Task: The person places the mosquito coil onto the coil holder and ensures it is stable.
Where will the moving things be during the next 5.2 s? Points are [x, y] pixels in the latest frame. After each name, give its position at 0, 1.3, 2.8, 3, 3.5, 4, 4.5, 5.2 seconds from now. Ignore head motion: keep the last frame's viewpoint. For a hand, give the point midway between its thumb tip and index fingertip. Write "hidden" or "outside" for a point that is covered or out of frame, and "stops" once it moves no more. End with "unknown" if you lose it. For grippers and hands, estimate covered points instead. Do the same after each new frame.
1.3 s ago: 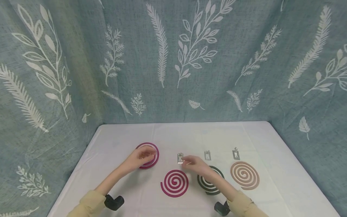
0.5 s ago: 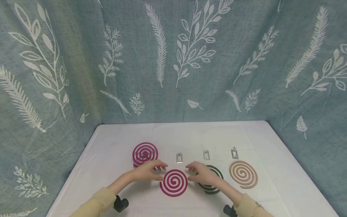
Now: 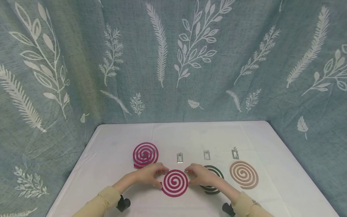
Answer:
magenta mosquito coil: [175, 183] [175, 183] [175, 182] [176, 181] [175, 178] [177, 165] [177, 151] [180, 142]
left hand: [159, 176] [160, 178] [161, 177] [161, 176] [160, 173] [161, 161] [161, 149] [162, 141]
right hand: [179, 175] [178, 177] [178, 175] [178, 174] [177, 172] [179, 159] [182, 147] [184, 139]

